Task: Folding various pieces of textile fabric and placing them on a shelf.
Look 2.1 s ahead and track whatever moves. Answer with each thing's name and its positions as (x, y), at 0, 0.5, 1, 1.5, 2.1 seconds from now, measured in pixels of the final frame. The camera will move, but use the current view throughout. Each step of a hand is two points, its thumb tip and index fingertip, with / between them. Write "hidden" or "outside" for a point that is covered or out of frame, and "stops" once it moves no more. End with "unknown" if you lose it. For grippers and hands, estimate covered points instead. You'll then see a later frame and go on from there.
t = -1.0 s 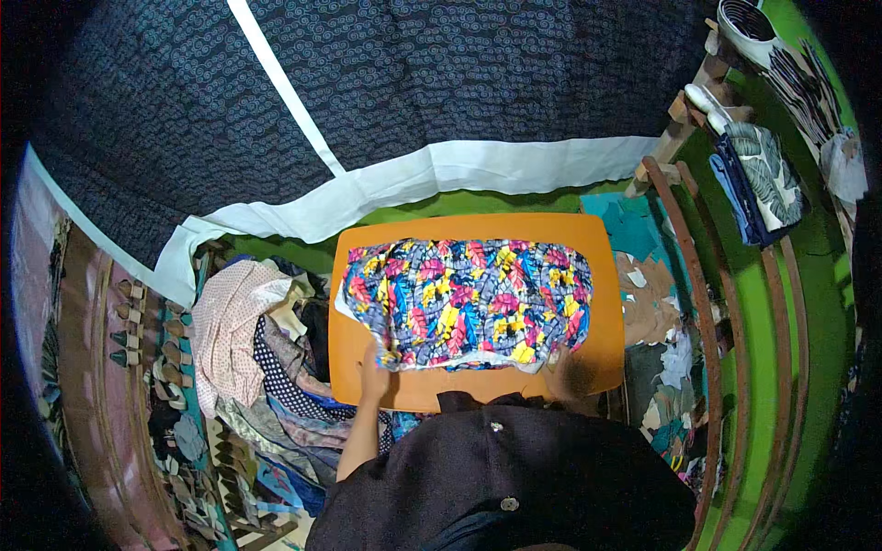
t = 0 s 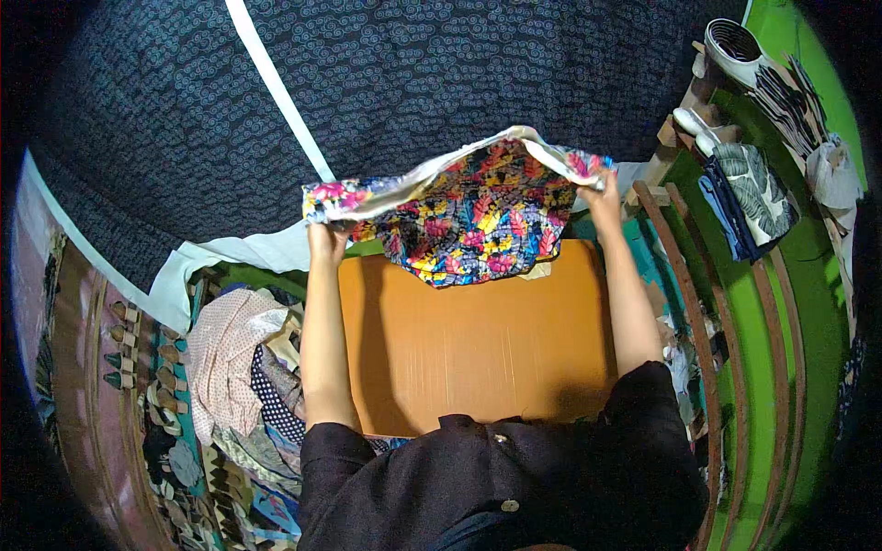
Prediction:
colorful floral fabric: (469, 214) (454, 251) (453, 233) (473, 204) (501, 412)
left hand: (321, 202)/(337, 194) (416, 312)/(410, 299) (362, 261)/(363, 256) (277, 200)/(285, 186) (286, 434)/(289, 419)
right hand: (581, 193)/(591, 175) (509, 283)/(516, 271) (549, 226)/(555, 215) (636, 195)/(645, 180) (680, 383)/(680, 369)

